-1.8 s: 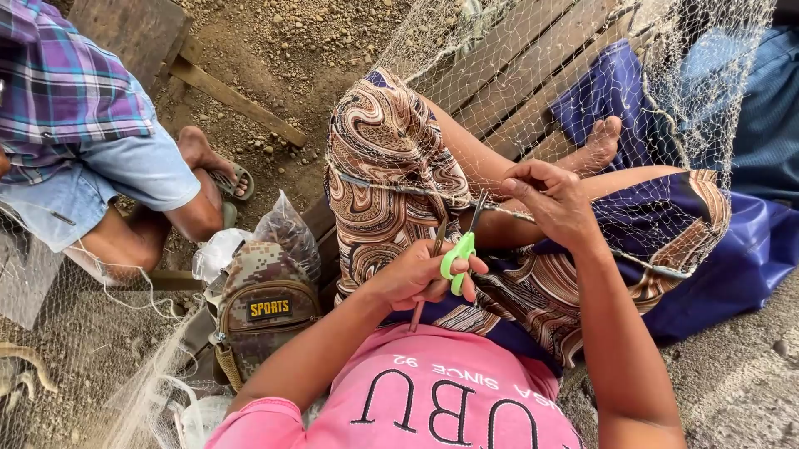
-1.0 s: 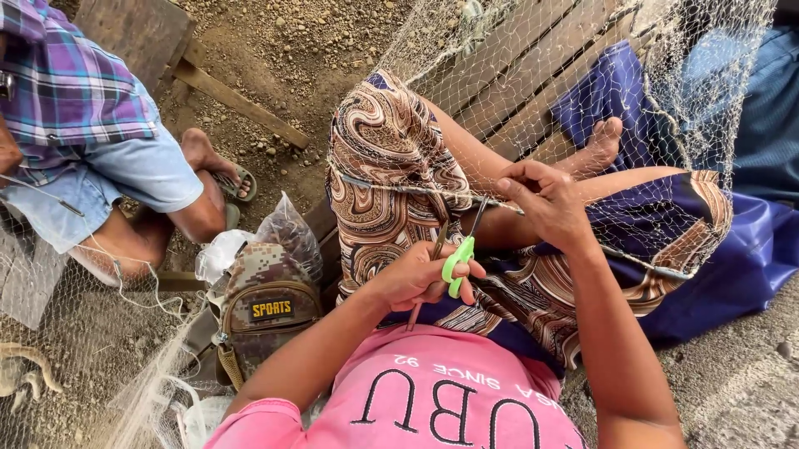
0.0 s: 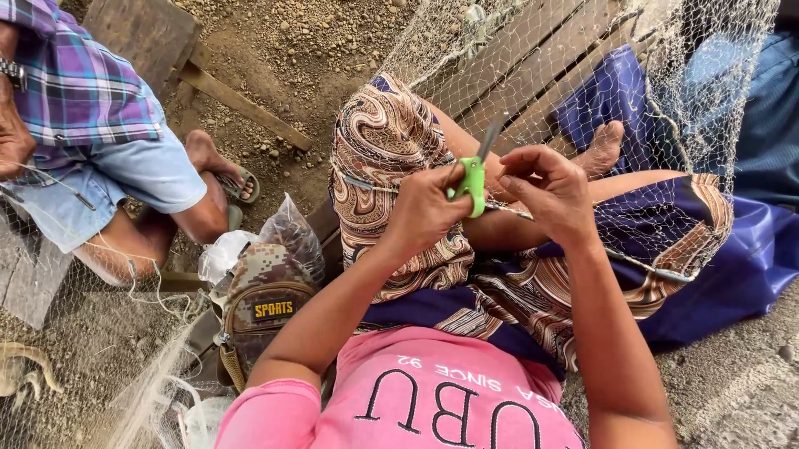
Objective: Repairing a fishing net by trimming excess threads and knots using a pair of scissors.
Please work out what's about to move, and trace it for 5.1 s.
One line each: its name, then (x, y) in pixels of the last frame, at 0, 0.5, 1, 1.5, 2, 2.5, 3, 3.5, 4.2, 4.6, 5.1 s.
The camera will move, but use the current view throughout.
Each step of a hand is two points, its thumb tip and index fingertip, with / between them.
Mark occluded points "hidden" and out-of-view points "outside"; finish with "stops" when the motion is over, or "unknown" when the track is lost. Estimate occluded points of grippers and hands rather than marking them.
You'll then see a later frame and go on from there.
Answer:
green-handled scissors: (476, 168) (485, 158) (495, 159) (503, 162) (488, 153) (436, 128) (430, 150) (435, 142) (436, 148) (462, 166) (463, 160)
white fishing net: (571, 140) (574, 138) (580, 137) (596, 133) (588, 113) (578, 137) (583, 139) (588, 137) (575, 127) (587, 126) (582, 134)
wooden netting needle: hidden hidden hidden hidden (457, 156) (429, 159) (404, 161) (410, 157) (410, 159) (428, 173) (435, 174)
left hand: (482, 197)/(479, 186) (484, 181)/(483, 178) (485, 181)/(478, 191) (500, 188)/(489, 194) (499, 184)/(501, 176) (450, 167)/(454, 160) (441, 183)/(449, 177) (443, 174)/(451, 170) (444, 181)/(455, 175) (468, 204)/(476, 195) (480, 193)/(481, 189)
right hand: (498, 182)/(504, 163) (497, 181)/(501, 166) (501, 180)/(504, 165) (510, 190)/(510, 177) (491, 190)/(491, 184) (488, 185)/(497, 175) (503, 178)/(499, 182) (489, 189)/(487, 185) (487, 176)/(481, 173) (508, 171)/(505, 152) (524, 212)/(518, 194)

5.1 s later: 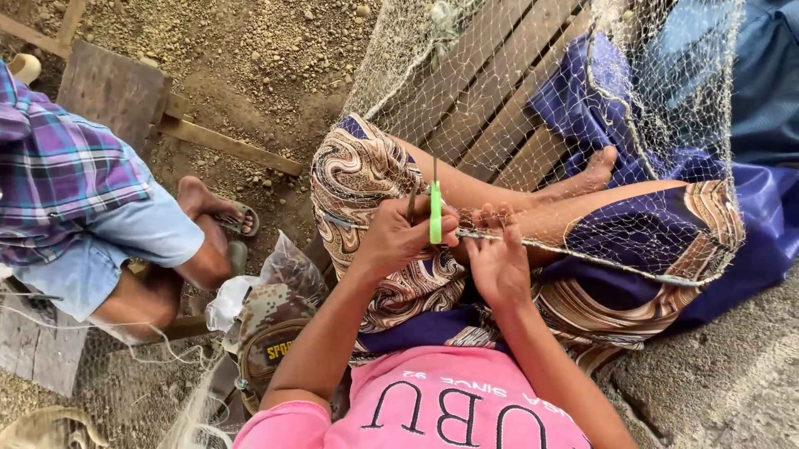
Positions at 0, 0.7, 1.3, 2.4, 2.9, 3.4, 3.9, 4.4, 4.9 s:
green-handled scissors: (436, 196) (471, 194) (466, 190) (465, 186) (459, 190) (462, 204) (458, 208) (467, 190) (472, 185)
wooden netting needle: (411, 215) (442, 203) (440, 204) (442, 204) (434, 205) (436, 221) (436, 225) (443, 211) (447, 200)
left hand: (457, 226)/(459, 221) (484, 226)/(484, 214) (489, 221)/(485, 213) (494, 212)/(486, 212) (487, 217)/(480, 217) (487, 229)/(481, 227) (487, 228)/(482, 225) (501, 205)/(495, 192) (503, 198)/(497, 188)
right hand: (510, 227)/(503, 207) (505, 235)/(504, 230) (508, 233)/(503, 233) (522, 247)/(515, 246) (490, 293)/(485, 297) (494, 202)/(510, 192) (502, 211)/(500, 214) (503, 214)/(505, 216) (507, 216)/(508, 218)

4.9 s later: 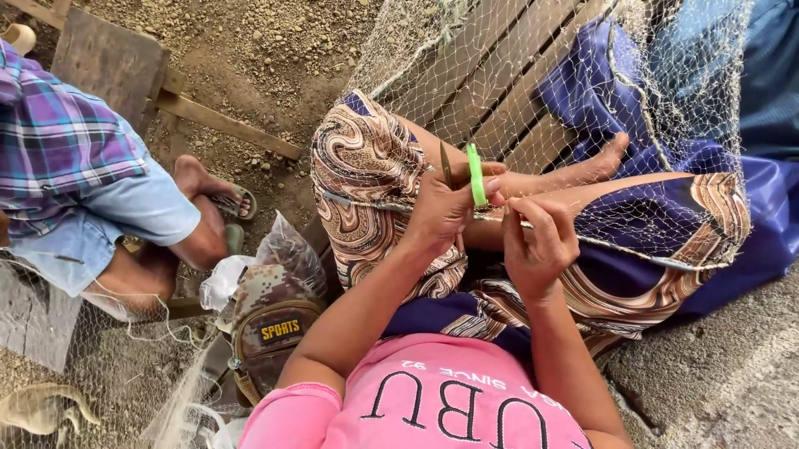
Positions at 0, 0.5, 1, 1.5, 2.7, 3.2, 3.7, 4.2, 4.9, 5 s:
green-handled scissors: (474, 166) (463, 174) (459, 177) (460, 180) (457, 185) (453, 191) (432, 217) (441, 213) stops
wooden netting needle: (448, 181) (437, 193) (434, 194) (438, 197) (433, 200) (426, 208) hidden hidden hidden hidden
left hand: (506, 180)/(500, 170) (481, 191)/(476, 185) (481, 198)/(476, 195) (477, 203)/(476, 195) (481, 209)/(481, 198) (473, 222)/(476, 214) (406, 235)/(404, 237) (413, 223)/(410, 231) (415, 222)/(407, 229) (419, 220)/(409, 229)
right hand: (510, 196)/(512, 199) (508, 198)/(510, 200) (503, 206)/(496, 189) (506, 190)/(505, 188) (508, 206)/(511, 206) (486, 214)/(489, 210) (478, 214)/(482, 211) (488, 213)/(491, 211) stops

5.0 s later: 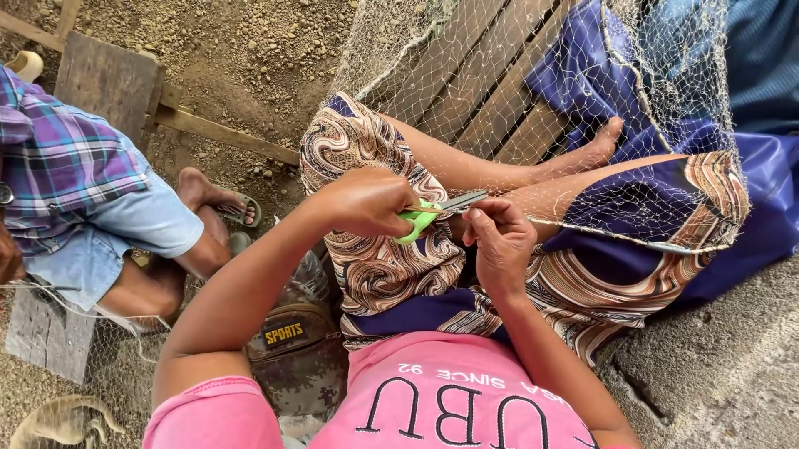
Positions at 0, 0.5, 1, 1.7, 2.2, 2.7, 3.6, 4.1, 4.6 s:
green-handled scissors: (431, 212) (421, 197) (434, 213) (450, 174) (471, 174) (481, 176) (467, 194) (474, 176) (461, 179)
wooden netting needle: hidden hidden hidden (429, 191) (440, 189) (450, 191) (439, 212) (446, 191) (431, 195)
left hand: (405, 219)/(395, 228) (403, 213)/(401, 225) (434, 242)/(436, 245) (475, 204)/(469, 194) (491, 198)/(488, 194) (478, 202)/(471, 211) (487, 214)/(485, 205) (493, 201)/(492, 195) (481, 207)/(475, 201)
right hand: (472, 208)/(475, 208) (438, 248)/(443, 255) (478, 162)/(509, 164) (493, 190)/(490, 193) (495, 193)/(499, 192) (494, 197)/(498, 194) (493, 205)/(492, 197) (499, 206)/(494, 197) (500, 206)/(495, 195)

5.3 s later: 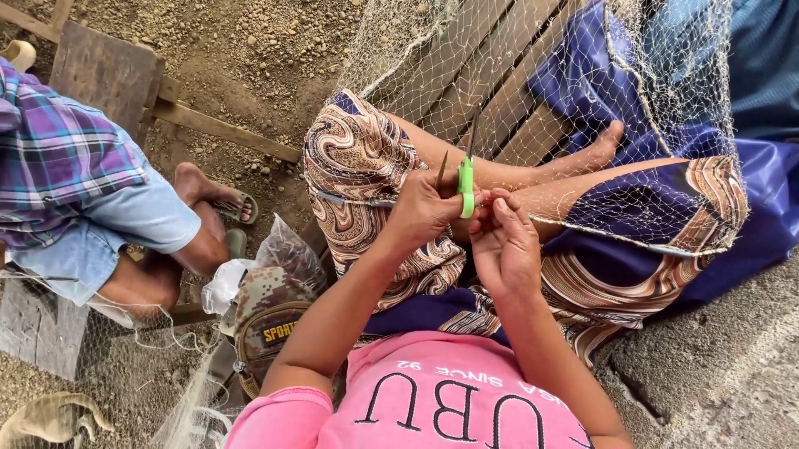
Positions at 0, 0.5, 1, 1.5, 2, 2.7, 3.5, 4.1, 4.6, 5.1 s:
green-handled scissors: (467, 171) (470, 175) (456, 205) (446, 243) (445, 243) (439, 234) (468, 254) (489, 254) (495, 251) (476, 242)
wooden netting needle: (438, 183) (442, 187) (429, 212) (422, 247) (418, 245) (413, 242) (434, 279) (454, 285) (462, 290) hidden
left hand: (491, 200)/(483, 195) (489, 200)/(484, 195) (473, 235)/(472, 231) (455, 275)/(454, 276) (444, 261)/(445, 264) (453, 256)/(453, 259) (475, 269)/(479, 286) (491, 263)/(513, 280) (495, 258)/(518, 277) (467, 265)/(446, 272)
right hand: (499, 201)/(495, 191) (494, 198)/(499, 190) (491, 201)/(498, 188) (498, 185)/(501, 175) (500, 168)/(502, 160) (517, 225)/(511, 224) (522, 199)/(518, 191) stops

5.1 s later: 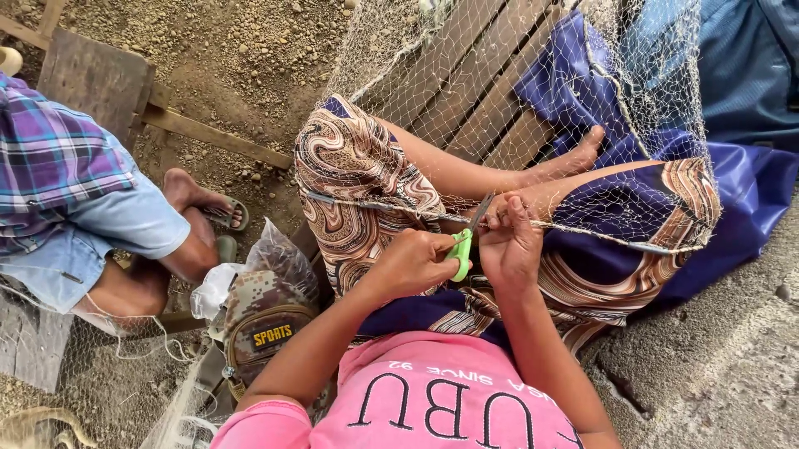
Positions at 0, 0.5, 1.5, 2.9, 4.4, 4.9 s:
green-handled scissors: (464, 239) (459, 233) (463, 229) (476, 239) (470, 243) (477, 257)
left hand: (456, 262)/(436, 268) (453, 254)/(431, 261) (451, 246)/(435, 259) (485, 268)/(459, 258) (482, 260)/(485, 272) (489, 281)/(484, 294)

